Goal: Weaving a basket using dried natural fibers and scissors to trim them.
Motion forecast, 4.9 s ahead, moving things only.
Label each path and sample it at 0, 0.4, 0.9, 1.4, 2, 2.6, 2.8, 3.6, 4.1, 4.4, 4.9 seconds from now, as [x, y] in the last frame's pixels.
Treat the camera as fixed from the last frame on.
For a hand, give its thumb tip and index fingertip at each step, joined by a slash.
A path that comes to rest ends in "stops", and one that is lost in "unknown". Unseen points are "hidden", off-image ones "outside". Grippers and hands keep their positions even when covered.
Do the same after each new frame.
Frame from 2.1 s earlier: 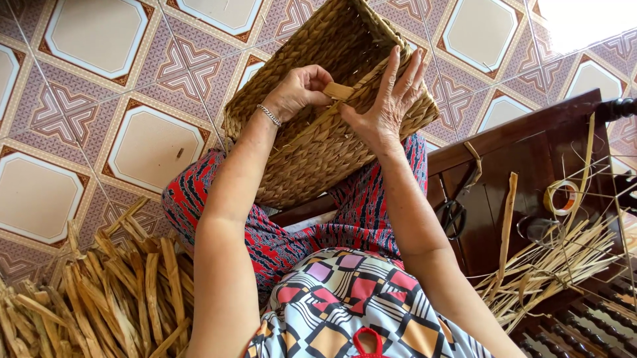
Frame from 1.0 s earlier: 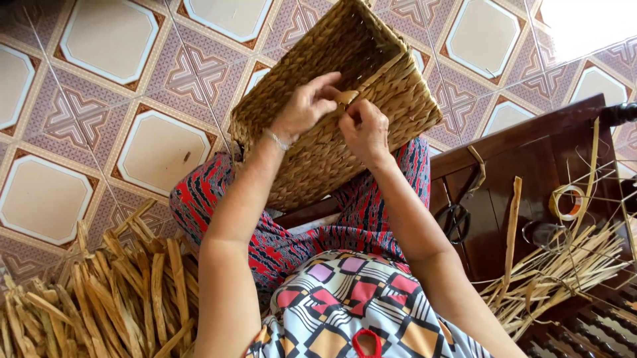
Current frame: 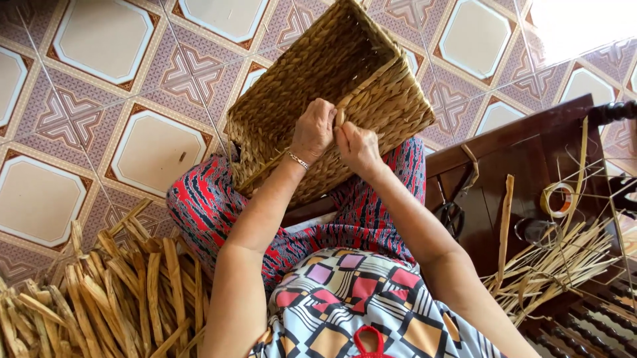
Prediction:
woven rectangular basket: [328, 99] [329, 102] [327, 103] [325, 89] [333, 89] [333, 94] [335, 94] [335, 95] [352, 94] [344, 95] [363, 97]
left hand: [335, 110]/[331, 110] [335, 116]/[331, 104] [333, 98]/[332, 105] [331, 81]/[335, 83] [338, 81]/[338, 78] [332, 90]/[335, 86] [336, 93]/[338, 90] [333, 94]/[336, 91] [341, 91]/[332, 86] [325, 92]/[319, 92] [333, 85]/[322, 91]
right hand: [338, 130]/[343, 138] [340, 121]/[349, 137] [376, 86]/[424, 53] [367, 75]/[412, 23] [341, 106]/[390, 68] [347, 99]/[382, 67] [348, 102]/[380, 73] [345, 110]/[351, 99] [342, 101]/[348, 102] [332, 104]/[331, 103] [342, 103]/[344, 93]

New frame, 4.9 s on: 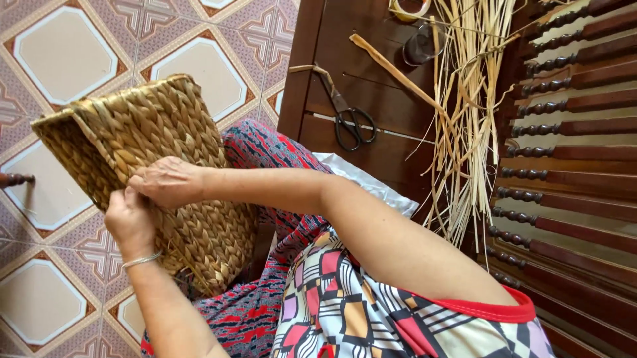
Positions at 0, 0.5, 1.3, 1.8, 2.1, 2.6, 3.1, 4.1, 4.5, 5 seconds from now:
woven rectangular basket: [154, 169] [152, 181] [137, 191] stops
long dried fiber strip: [413, 87] [413, 87] [295, 82] [81, 104] [112, 127] [149, 189] [131, 201] [173, 209] [139, 201] [138, 235]
left hand: [131, 185]/[136, 195] [125, 200]/[126, 207] [122, 193]/[117, 194] [109, 233]/[97, 207] [90, 289]/[63, 253] [128, 209]/[129, 199] [45, 289]/[49, 276] [65, 335]/outside [144, 197]/[139, 197] [107, 207]/[103, 205]
right hand: [148, 192]/[140, 185] [206, 177]/[197, 171] [284, 59]/[285, 63] [106, 46]/[92, 53] [140, 77]/[133, 82] [155, 187]/[151, 185] [194, 130]/[195, 134] [181, 105]/[170, 104] [145, 181]/[135, 175] [343, 132]/[350, 121]

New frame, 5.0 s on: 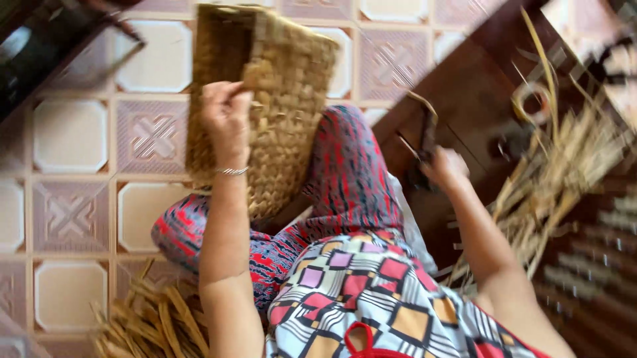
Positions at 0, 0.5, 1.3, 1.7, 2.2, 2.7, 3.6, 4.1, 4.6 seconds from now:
long dried fiber strip: [244, 129] [245, 115] [261, 125] [255, 151] [259, 154] [212, 179] [221, 177] [277, 125] [305, 98]
black-handled scissors: [427, 147] [428, 148] [372, 149] [287, 133] [292, 133] [374, 111] [415, 130] [406, 141] [406, 141]
left hand: [240, 92]/[240, 89] [231, 80]/[230, 74] [248, 81]/[247, 80] [249, 101]/[252, 97] [251, 100]/[261, 104] [258, 103]/[263, 99] [303, 141]/[300, 140] [236, 143]/[232, 145] [192, 150]/[192, 150]
right hand: [423, 166]/[434, 161] [427, 169]/[442, 153] [391, 143]/[348, 149] [293, 172]/[301, 116] [299, 167]/[302, 123] [363, 117]/[370, 104] [387, 130]/[393, 124] [362, 83]/[358, 83] [446, 32]/[444, 35]

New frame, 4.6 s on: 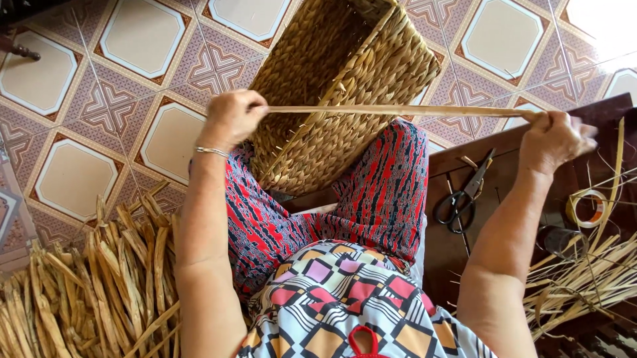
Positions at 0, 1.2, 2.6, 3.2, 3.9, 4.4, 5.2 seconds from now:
long dried fiber strip: [388, 109] [444, 143] [446, 126] [438, 118] [426, 153] [343, 101] [282, 80]
left hand: [266, 108]/[266, 108] [336, 78]/[338, 75] [334, 78]/[338, 78] [329, 77]/[334, 78] [341, 86]/[337, 84] [323, 81]/[333, 89] [261, 52]/[273, 57]
right hand: [547, 111]/[544, 113] [361, 85]/[363, 85] [346, 83]/[360, 88] [359, 91]/[365, 90] [350, 124]/[361, 132] [355, 82]/[352, 72] [345, 89]/[354, 79]

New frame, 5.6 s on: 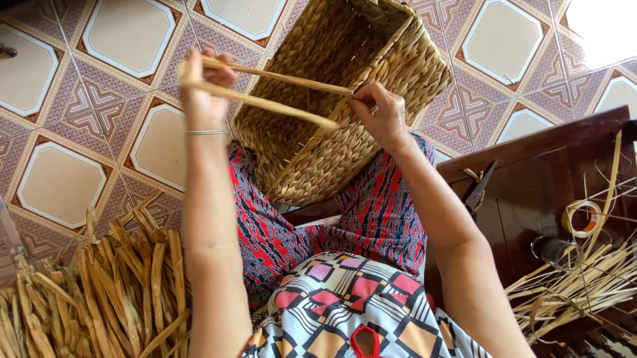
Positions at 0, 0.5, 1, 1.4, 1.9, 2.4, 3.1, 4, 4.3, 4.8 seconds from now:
long dried fiber strip: [194, 80] [196, 61] [169, 75] [203, 51] [215, 50] [237, 19] [250, 4] [409, 180] [415, 184] [364, 133]
left hand: [193, 46]/[205, 54] [125, 34]/[79, 25] [55, 53]/[31, 46] [275, 63]/[283, 72] [336, 97]/[338, 86] [345, 98]/[343, 93] [346, 88]/[344, 86] [350, 99]/[349, 91] [351, 98]/[354, 93] [352, 91]/[345, 96]
right hand: [355, 100]/[360, 95] [358, 100]/[361, 98] [355, 105]/[355, 100] [355, 100]/[358, 100] [354, 103]/[363, 103] [360, 105]/[359, 102] [351, 106]/[358, 108] [478, 253]/[478, 248] [488, 273]/[486, 269] [369, 138]/[375, 140]

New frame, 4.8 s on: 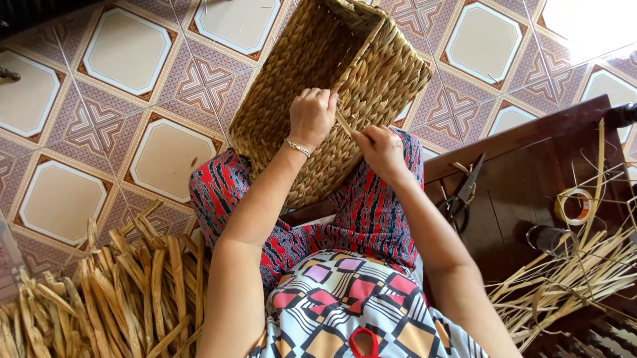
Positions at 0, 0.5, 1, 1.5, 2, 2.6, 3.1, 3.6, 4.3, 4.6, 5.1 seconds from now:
long dried fiber strip: [350, 131] [383, 167] [336, 154] [243, 76] [207, 64] [179, 69] [218, 69] [223, 63] [229, 51] [221, 65] [220, 62]
left hand: [336, 92]/[331, 98] [331, 96]/[324, 89] [322, 92]/[325, 87] [241, 58]/[252, 61] [145, 43]/[115, 45] [101, 46]/[103, 49] [249, 68]/[265, 79] [320, 101]/[320, 93] [327, 110]/[323, 99] [321, 102]/[323, 98] [321, 108]/[325, 99]
right hand: [355, 136]/[362, 137] [360, 148]/[368, 151] [355, 124]/[355, 126] [335, 102]/[332, 87] [334, 110]/[335, 83] [332, 109]/[335, 83] [336, 109]/[337, 84] [335, 109]/[337, 79] [338, 111]/[354, 93] [338, 109]/[341, 106] [330, 116]/[336, 114]

